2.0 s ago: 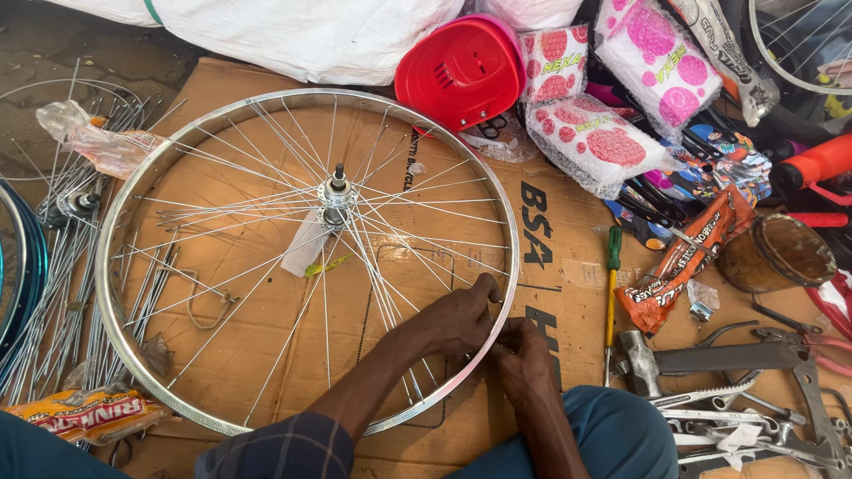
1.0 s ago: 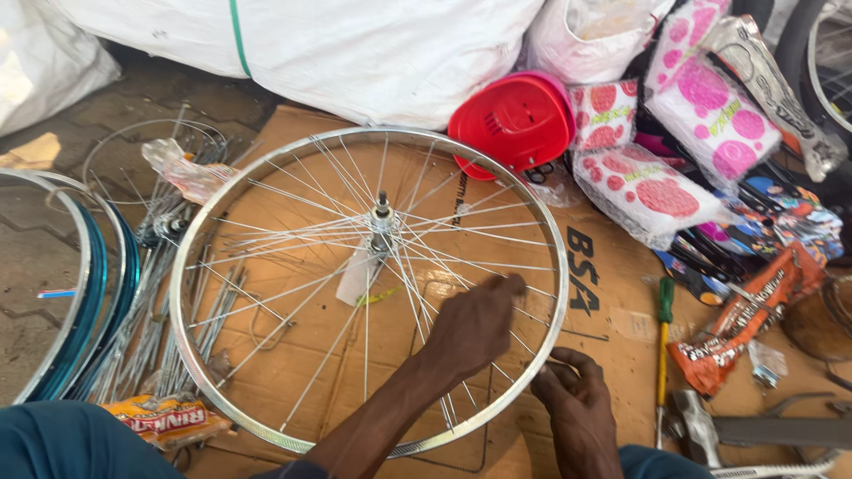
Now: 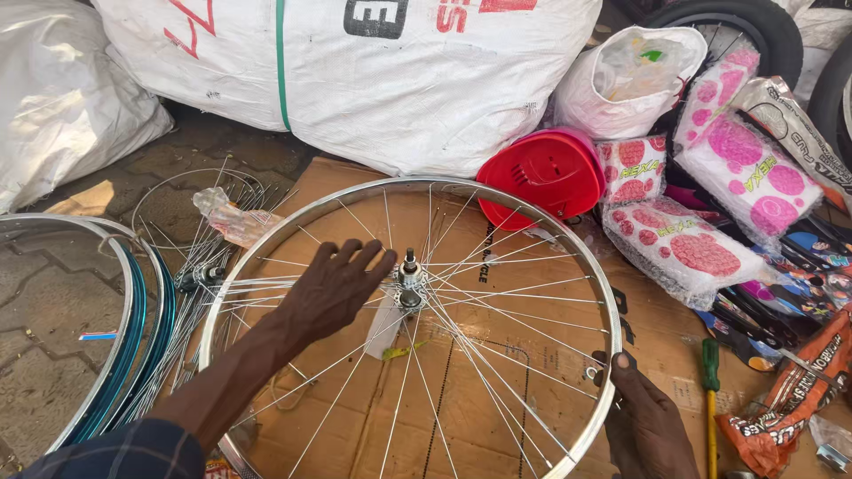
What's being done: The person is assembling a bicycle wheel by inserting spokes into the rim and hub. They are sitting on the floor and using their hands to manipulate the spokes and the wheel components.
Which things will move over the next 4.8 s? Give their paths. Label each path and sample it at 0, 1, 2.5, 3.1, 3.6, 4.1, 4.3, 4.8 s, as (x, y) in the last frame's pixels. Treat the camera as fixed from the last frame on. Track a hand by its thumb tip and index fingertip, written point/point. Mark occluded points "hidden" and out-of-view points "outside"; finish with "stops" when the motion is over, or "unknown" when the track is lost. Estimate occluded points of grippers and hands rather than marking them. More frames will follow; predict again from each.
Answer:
silver spoked bicycle wheel: (409, 326) (405, 332) (396, 328) (384, 326) (381, 332) stops
left hand: (357, 283)/(384, 253) (423, 310)/(421, 328) (451, 346)/(448, 338) (550, 421)/(540, 424) (536, 418)/(549, 409) (533, 414)/(545, 404) stops
right hand: (621, 361)/(600, 363) (614, 368)/(593, 365) (607, 364)/(586, 360) (613, 373)/(590, 367) (608, 438)/(601, 436) (576, 449)/(580, 442) (567, 460)/(574, 451) (564, 447)/(571, 445)

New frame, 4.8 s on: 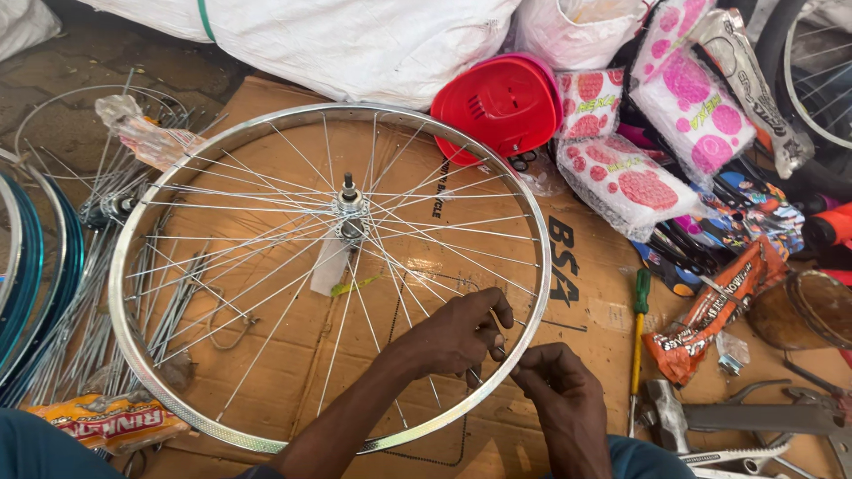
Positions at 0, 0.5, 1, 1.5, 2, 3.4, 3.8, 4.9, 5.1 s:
left hand: (491, 336)/(505, 325) (514, 349)/(516, 324) (502, 333)/(506, 314) (509, 348)/(502, 294) (501, 343)/(495, 304) (495, 351)/(506, 339) (496, 352)/(505, 337) (512, 342)/(515, 320) (504, 354)/(508, 319)
right hand: (518, 370)/(525, 367) (511, 362)/(513, 358) (512, 367)/(512, 355) (537, 361)/(535, 354) (530, 372)/(531, 369) (527, 382)/(530, 373) (515, 387)/(521, 382) (512, 375)/(514, 363) (511, 373)/(513, 362)

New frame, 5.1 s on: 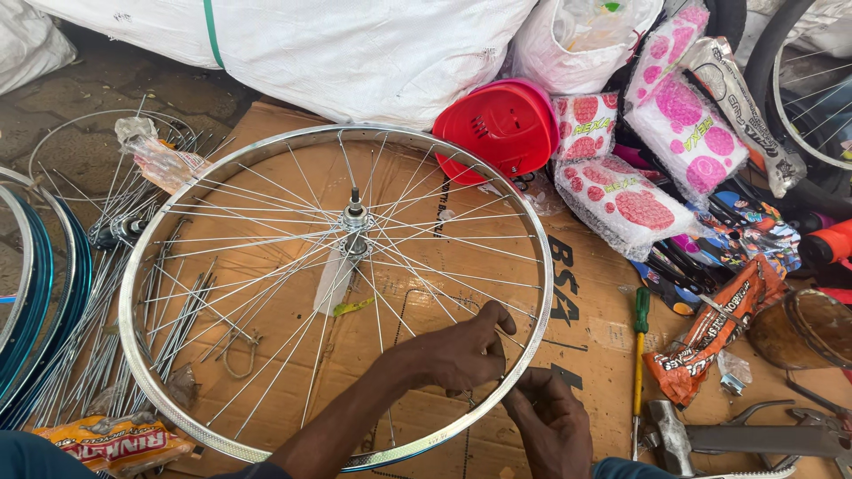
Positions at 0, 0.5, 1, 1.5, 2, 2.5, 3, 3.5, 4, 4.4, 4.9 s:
silver spoked bicycle wheel: (338, 287) (338, 287) (346, 290) (346, 282) (355, 276) (357, 288) (345, 289) stops
left hand: (504, 370)/(507, 334) (502, 356)/(495, 323) (501, 375)/(488, 375) (510, 354)/(487, 357) (338, 223)/(338, 207) (316, 283)/(336, 238) (320, 257)/(316, 249) (335, 278)/(324, 261) (324, 250)/(324, 236) (309, 253)/(318, 230) (301, 255)/(323, 235)
right hand: (511, 389)/(513, 378) (514, 391)/(512, 381) (516, 390)/(512, 378) (514, 384)/(515, 375) (514, 367)/(530, 364) (562, 326)/(559, 305) (545, 327)/(547, 306) stops

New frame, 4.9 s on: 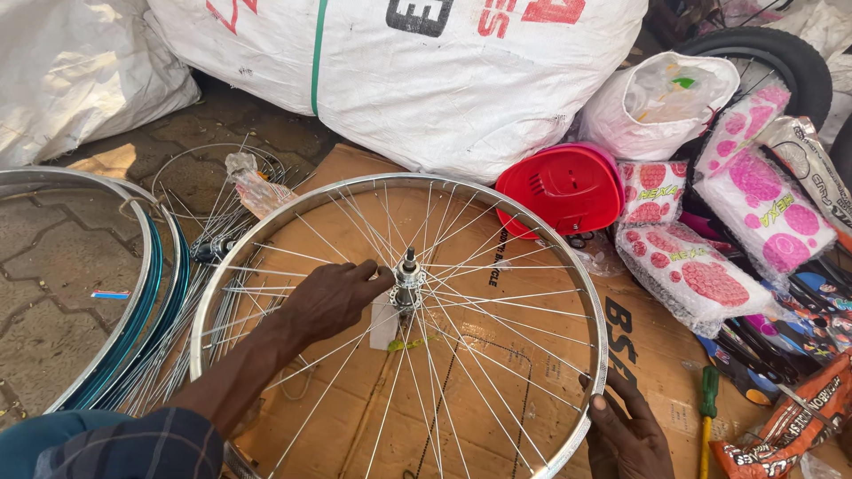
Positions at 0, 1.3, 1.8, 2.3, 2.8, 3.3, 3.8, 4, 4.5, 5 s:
left hand: (365, 293)/(387, 277) (439, 317)/(441, 318) (489, 333)/(480, 341) (539, 432)/(541, 421) (550, 414)/(554, 411) (552, 419)/(555, 406) (549, 412)/(556, 397) (558, 424)/(556, 400) stops
right hand: (598, 398)/(604, 374) (603, 399)/(611, 371) (593, 405)/(601, 376) (607, 420)/(607, 376) (625, 440)/(620, 449) (593, 455)/(603, 449) (575, 451)/(574, 439) stops

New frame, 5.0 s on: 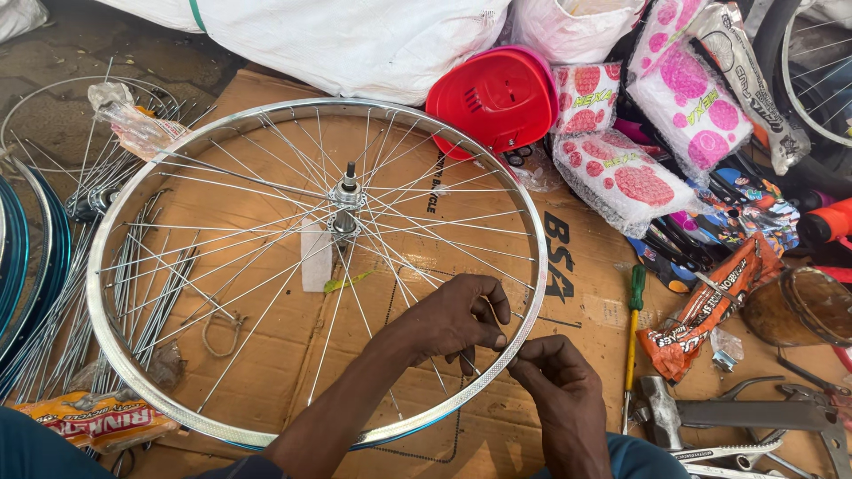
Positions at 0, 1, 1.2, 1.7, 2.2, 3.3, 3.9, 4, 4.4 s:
silver spoked bicycle wheel: (319, 266) (319, 269) (323, 270) (322, 273) (328, 271) (338, 266) (347, 278) (349, 274) (349, 261)
left hand: (504, 343)/(496, 323) (506, 330)/(510, 312) (500, 332)/(509, 313) (502, 334)/(513, 310) (499, 334)/(507, 313) (371, 247)/(377, 205) (341, 254)/(322, 220) (324, 225)/(322, 188) (330, 195)/(326, 196)
right hand: (517, 363)/(524, 357) (511, 360)/(519, 341) (517, 358)/(512, 348) (512, 357)/(522, 342) (515, 356)/(510, 351) (506, 343)/(526, 337) (508, 349)/(526, 339) (509, 349)/(529, 341) (512, 333)/(531, 323)

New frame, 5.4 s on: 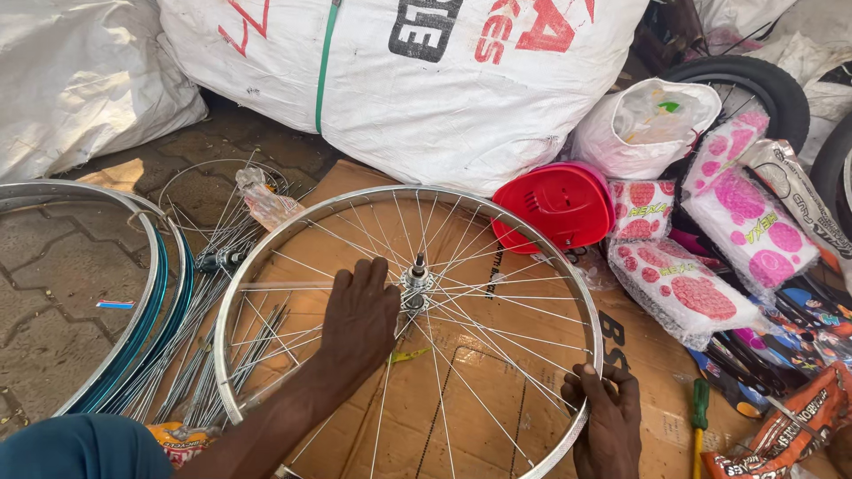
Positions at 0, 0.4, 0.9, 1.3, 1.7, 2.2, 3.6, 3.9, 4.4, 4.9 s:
left hand: (390, 307)/(388, 300) (414, 307)/(426, 312) (412, 317)/(417, 326) (380, 304)/(400, 321) (457, 361)/(414, 363) (502, 442)/(483, 442) (520, 449)/(526, 449) (528, 442)/(535, 437) (526, 445)/(528, 438) (518, 449)/(527, 439)
right hand: (589, 370)/(596, 370) (592, 370)/(596, 366) (595, 372)/(598, 366) (595, 371)/(597, 367) (594, 370)/(594, 365) (594, 369)/(595, 364) (659, 470)/(647, 459) (644, 463)/(633, 453) (625, 456)/(615, 447) (624, 451)/(615, 443)

